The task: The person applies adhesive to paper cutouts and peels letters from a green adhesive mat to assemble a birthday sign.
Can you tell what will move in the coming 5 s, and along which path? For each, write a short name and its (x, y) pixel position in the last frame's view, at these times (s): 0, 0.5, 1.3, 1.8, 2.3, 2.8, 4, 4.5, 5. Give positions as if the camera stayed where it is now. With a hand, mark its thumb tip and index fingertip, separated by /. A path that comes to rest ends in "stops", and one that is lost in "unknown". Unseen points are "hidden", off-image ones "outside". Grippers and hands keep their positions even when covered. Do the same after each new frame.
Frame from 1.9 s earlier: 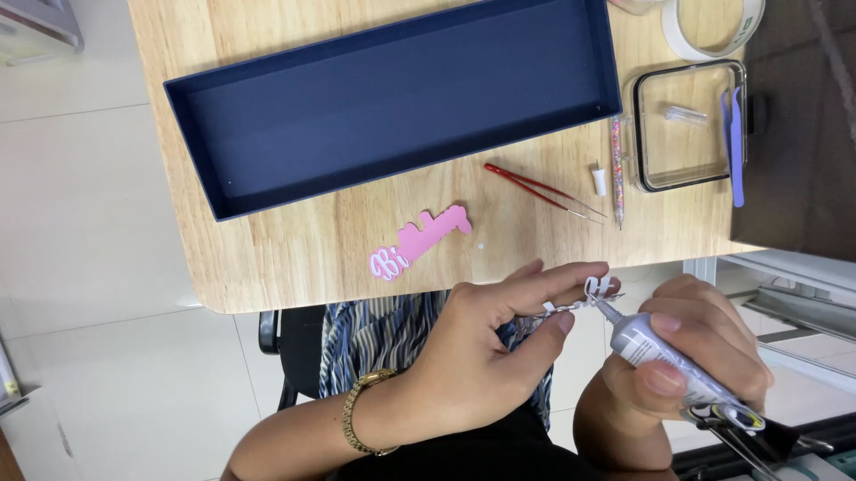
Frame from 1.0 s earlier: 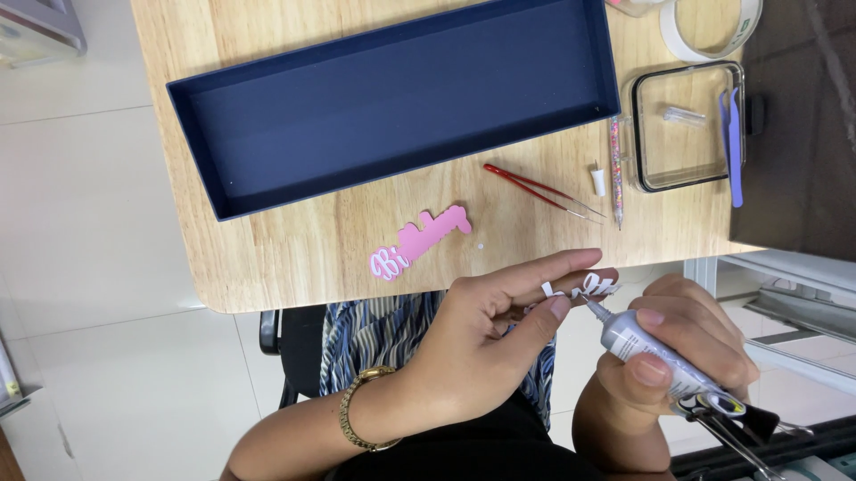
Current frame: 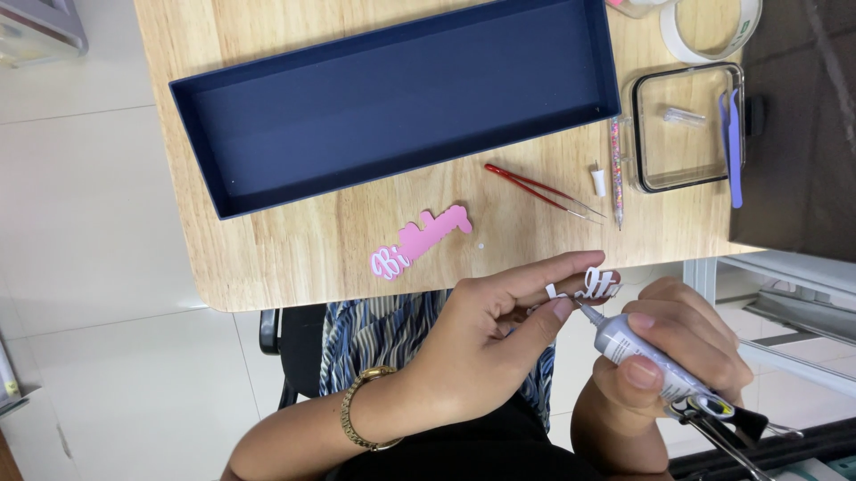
glue tube with black binder clip: (655, 369) (689, 378) (649, 361) (647, 356) (644, 355) (644, 353) (655, 358) (697, 380) (758, 318)
left hand: (568, 305)/(599, 257) (564, 300)/(593, 243) (562, 322)/(594, 251) (563, 315)/(592, 238) (561, 310)/(585, 226) (554, 321)/(578, 227) (555, 311)/(579, 227) (553, 310)/(565, 215) (559, 320)/(535, 204)
right hand: (644, 353)/(638, 322) (694, 387)/(688, 341) (626, 358)/(621, 314) (623, 345)/(624, 313) (624, 346)/(625, 316) (619, 334)/(613, 322) (636, 343)/(631, 318) (696, 377)/(690, 329) (779, 334)/(744, 289)

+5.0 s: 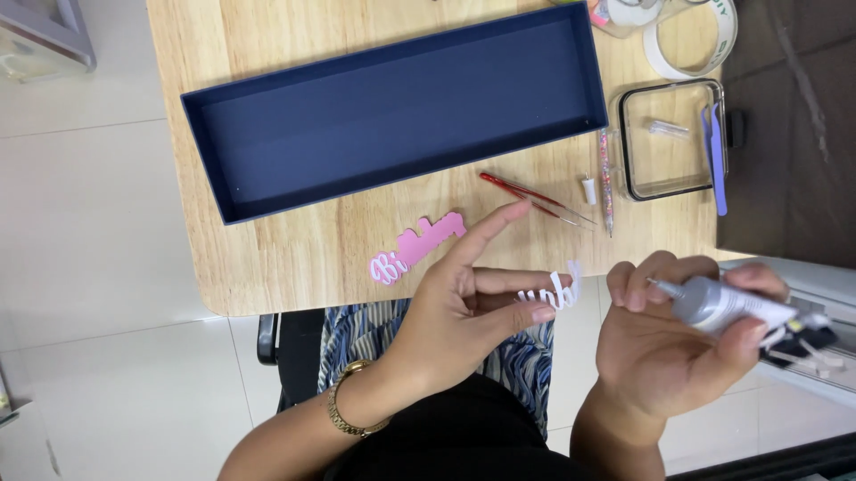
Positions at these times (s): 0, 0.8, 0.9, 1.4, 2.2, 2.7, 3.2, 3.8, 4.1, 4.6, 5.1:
glue tube with black binder clip: (736, 311) (671, 374) (665, 375) (666, 364) (660, 368) (656, 372) (654, 368) (639, 371) (742, 380) (642, 371) (635, 364)
white "rthday" lettering cutout: (555, 291) (569, 301) (568, 301) (574, 293) (578, 297) (575, 300) (575, 300) (572, 301) stops
left hand: (550, 315)/(526, 206) (568, 324)/(554, 240) (566, 324)/(556, 239) (557, 311)/(558, 231) (552, 314)/(555, 226) (557, 315)/(555, 225) (557, 312)/(558, 225) (550, 306)/(552, 219) (546, 302)/(542, 218) (552, 308)/(540, 217) (550, 313)/(545, 220)
right hand: (754, 324)/(723, 285) (668, 373)/(678, 351) (667, 387)/(682, 354) (656, 367)/(680, 337) (657, 377)/(676, 343) (650, 379)/(675, 351) (647, 371)/(669, 343) (629, 376)/(651, 347) (751, 400)/(755, 353) (623, 376)/(653, 349) (617, 370)/(647, 341)

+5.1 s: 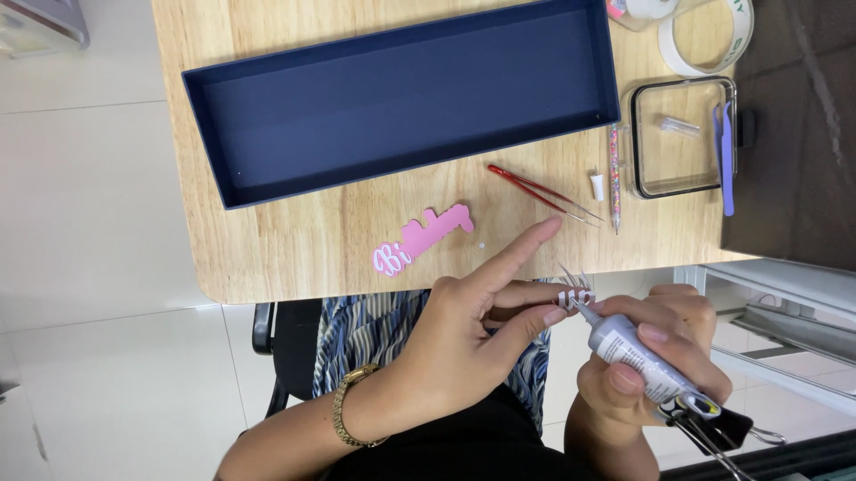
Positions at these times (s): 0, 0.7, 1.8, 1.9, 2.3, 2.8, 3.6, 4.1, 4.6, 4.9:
glue tube with black binder clip: (643, 366) (635, 364) (626, 354) (623, 354) (621, 355) (612, 362) (662, 245) (635, 213) stops
white "rthday" lettering cutout: (579, 294) (578, 288) (570, 282) (568, 282) (568, 281) (567, 282) (494, 259) (478, 244) (476, 246) (490, 260)
left hand: (558, 313)/(556, 217) (556, 313)/(550, 213) (541, 302)/(542, 213) (540, 299)/(541, 214) (540, 296)/(539, 211) (541, 295)/(538, 208) (467, 264)/(462, 181) (450, 251)/(442, 173) (453, 264)/(435, 179) (462, 276)/(451, 198)
right hand: (626, 372)/(657, 343) (616, 368)/(644, 341) (606, 359)/(634, 329) (602, 359)/(623, 321) (602, 356)/(622, 325) (590, 363)/(615, 337) (640, 248)/(668, 235) (635, 235)/(671, 216) (579, 280)/(602, 290) (470, 276)/(497, 311)

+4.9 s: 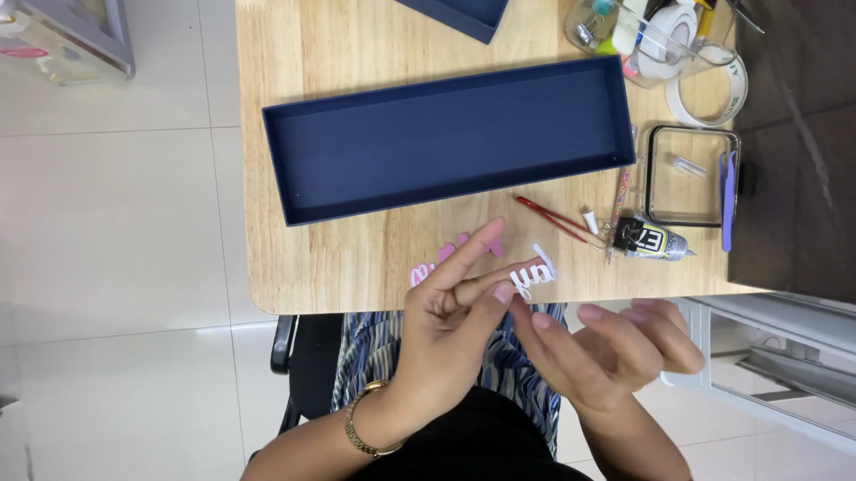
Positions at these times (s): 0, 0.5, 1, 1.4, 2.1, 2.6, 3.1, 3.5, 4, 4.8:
white "rthday" lettering cutout: (534, 274) (534, 283) (530, 276) (544, 265) (512, 290) (507, 296) (511, 301) (509, 301) (507, 299) (492, 307)
left hand: (509, 287)/(500, 220) (511, 299)/(502, 235) (518, 311)/(487, 238) (477, 295)/(471, 292) (500, 286)/(480, 264) (487, 292)/(475, 269) (493, 298)/(478, 292) (492, 300)/(479, 275) (495, 293)/(470, 292) (463, 272)/(466, 293)
right hand: (510, 290)/(541, 318) (522, 296)/(536, 300) (528, 299)/(544, 289) (562, 297)/(566, 278) (547, 307)/(533, 311) (542, 312)/(532, 322) (544, 314)/(534, 326) (549, 317)/(535, 324) (551, 318)/(540, 323) (507, 320)/(524, 306)

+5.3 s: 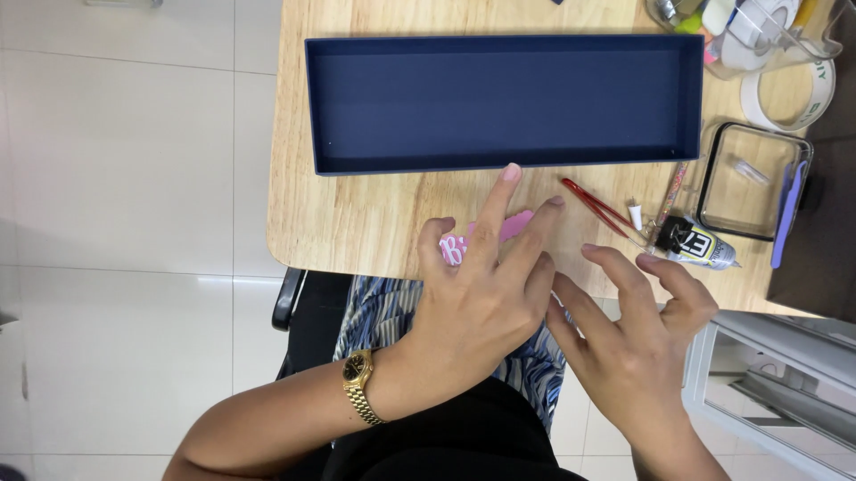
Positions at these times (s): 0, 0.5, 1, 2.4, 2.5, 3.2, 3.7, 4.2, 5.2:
white "rthday" lettering cutout: (551, 294) (552, 298) hidden (536, 275) (535, 277) (516, 253) (494, 244) (489, 239) (488, 239)
pink sign backing with white "Bi": (503, 231) (503, 231) (503, 231) (503, 231) (503, 231) (470, 235) (461, 229) stops
left hand: (534, 249)/(533, 266) (531, 243)/(534, 256) (524, 247)/(528, 257) (518, 235)/(529, 224) (520, 245)/(537, 213) (438, 244)/(445, 237) (439, 240)/(447, 238) (434, 236)/(454, 226) (440, 234)/(463, 226)
right hand: (554, 274)/(558, 286) (549, 272)/(553, 288) (539, 289)/(546, 277) (529, 270)/(530, 265) (528, 274)/(530, 266) (533, 258)/(542, 248) (520, 258)/(528, 247) (516, 254)/(523, 244) (511, 252)/(513, 242)

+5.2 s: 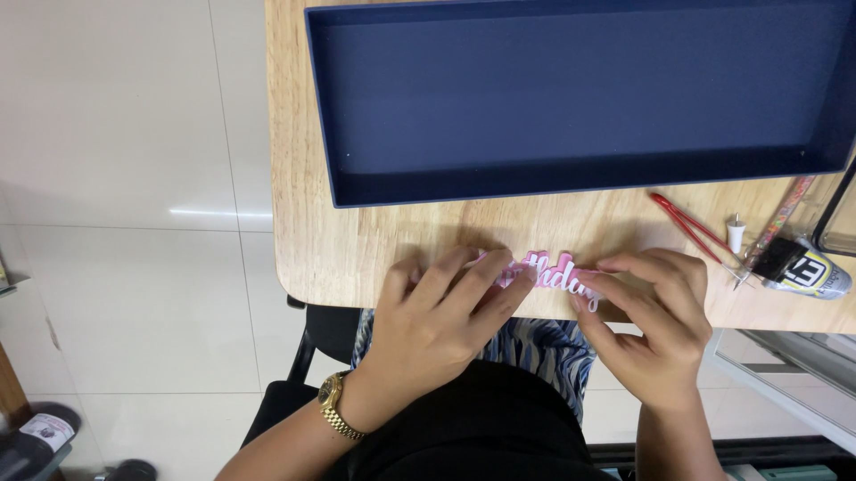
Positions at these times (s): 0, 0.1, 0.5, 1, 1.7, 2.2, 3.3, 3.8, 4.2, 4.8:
white "rthday" lettering cutout: (555, 278) (556, 277) (558, 276) (578, 279) (581, 278) (574, 275) (571, 276) (575, 277) (580, 276) (569, 276)
pink sign backing with white "Bi": (526, 270) (527, 271) (529, 270) (535, 266) (534, 268) (543, 267) (538, 268) (544, 269) (549, 269) (542, 278)
left hand: (499, 281)/(527, 269) (499, 280)/(527, 270) (509, 275)/(529, 272) (551, 286)/(574, 264) (550, 274)/(571, 263) (563, 280)/(584, 269) (566, 278)/(595, 268) (568, 282)/(591, 273) (574, 284)/(598, 273) (542, 279)/(568, 277)
right hand: (577, 283)/(582, 275) (578, 282)/(581, 274) (577, 276)/(578, 270) (581, 275)/(586, 267) (594, 293)/(600, 300) (592, 294)/(600, 297) (587, 297)/(588, 306) (588, 303)/(593, 304) (607, 306)/(608, 291) (589, 296)/(590, 283)

